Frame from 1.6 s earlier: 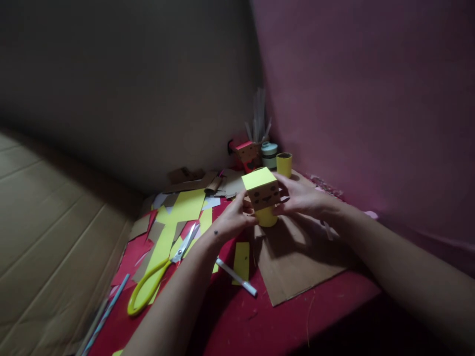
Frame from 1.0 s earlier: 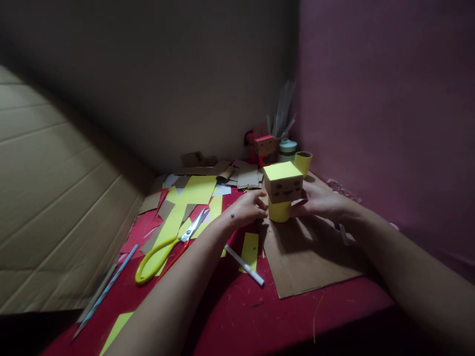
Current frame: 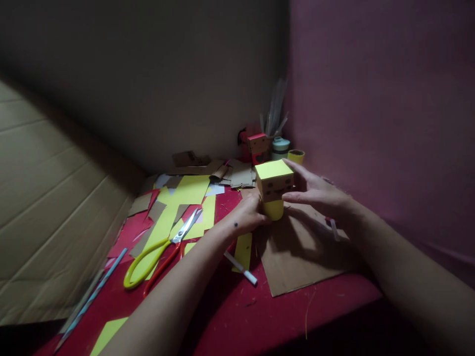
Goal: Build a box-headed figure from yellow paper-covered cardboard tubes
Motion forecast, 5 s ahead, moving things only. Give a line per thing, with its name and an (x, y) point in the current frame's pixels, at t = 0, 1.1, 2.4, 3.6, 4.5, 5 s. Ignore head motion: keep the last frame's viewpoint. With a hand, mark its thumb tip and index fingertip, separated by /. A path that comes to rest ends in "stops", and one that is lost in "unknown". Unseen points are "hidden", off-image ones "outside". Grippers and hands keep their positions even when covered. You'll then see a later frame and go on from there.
left hand: (272, 222)/(279, 195) (276, 219)/(280, 195) (258, 214)/(264, 206) (258, 212)/(263, 206) (257, 223)/(267, 199) (283, 221)/(272, 182)
right hand: (281, 198)/(279, 159) (280, 197)/(272, 166) (286, 208)/(271, 191) (289, 206)/(272, 184) (307, 162)/(303, 145) (288, 182)/(285, 161)

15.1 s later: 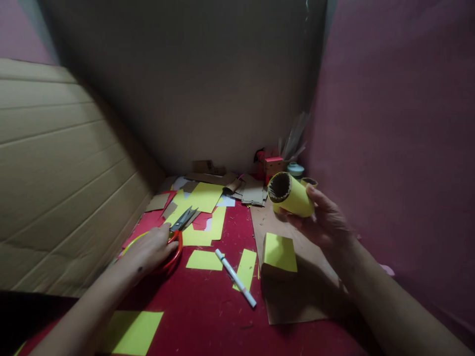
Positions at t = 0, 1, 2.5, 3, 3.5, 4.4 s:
cardboard box head with yellow top: (279, 258) (272, 246) (293, 198) (285, 199) (286, 201) (329, 240)
yellow paper-covered cardboard tube: (291, 195) (282, 216) (290, 223) stops
left hand: (176, 240)/(174, 239) (267, 263)/(270, 227) (291, 210)/(284, 183) (288, 217)/(270, 174) (287, 223)/(275, 183) (309, 268)/(323, 202)
right hand: (304, 187)/(292, 187) (285, 230)/(266, 202) (293, 221)/(280, 206) (288, 227)/(277, 193) (289, 229)/(279, 188) (324, 266)/(322, 201)

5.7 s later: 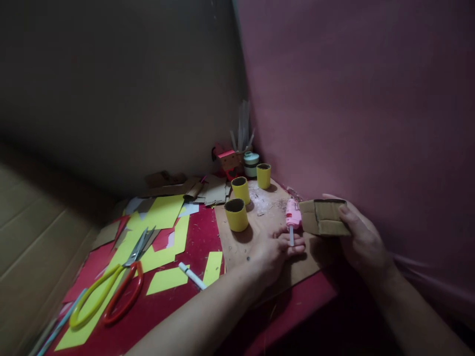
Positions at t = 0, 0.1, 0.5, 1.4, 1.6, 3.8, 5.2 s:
cardboard box head with yellow top: (324, 218) (326, 218) (326, 219) (358, 220) (299, 198) (287, 213) (287, 213)
yellow paper-covered cardboard tube: (237, 215) (237, 215) (237, 215) (237, 215) (237, 215) (221, 216) (226, 228)
pink hot glue gun: (293, 215) (293, 215) (292, 216) (251, 204) (205, 235) (159, 249) (189, 248)
left hand: (296, 246)/(297, 231) (298, 248)/(298, 229) (310, 241)/(297, 213) (271, 228)/(268, 235) (232, 248)/(222, 278) (186, 254)/(184, 273) (208, 256)/(212, 232)
right hand: (339, 204)/(326, 196) (340, 204)/(326, 196) (343, 206)/(328, 203) (388, 198)/(354, 197) (312, 180)/(293, 183) (222, 228)/(227, 212) (231, 244)/(223, 225)

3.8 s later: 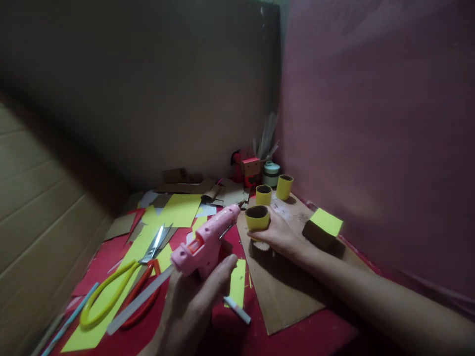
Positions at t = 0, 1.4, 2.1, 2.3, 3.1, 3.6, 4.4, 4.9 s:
yellow paper-covered cardboard tube: (258, 220) (264, 233) (263, 233) (263, 232) (264, 227) (265, 224) (269, 219) (270, 218)
pink hot glue gun: (206, 245) (230, 249) stops
left hand: (236, 254)/(229, 275) (252, 259)/(251, 235) (249, 256)/(250, 228) (249, 255)/(247, 225) (247, 253)/(246, 224) (242, 255)/(245, 223) (245, 251)/(250, 224) (245, 251)/(251, 225)
right hand: (250, 233)/(255, 217) (261, 251)/(254, 230) (260, 249)/(253, 224) (260, 248)/(253, 223) (261, 241)/(257, 214) (261, 237)/(259, 210) (263, 232)/(263, 205) (264, 230)/(264, 204)

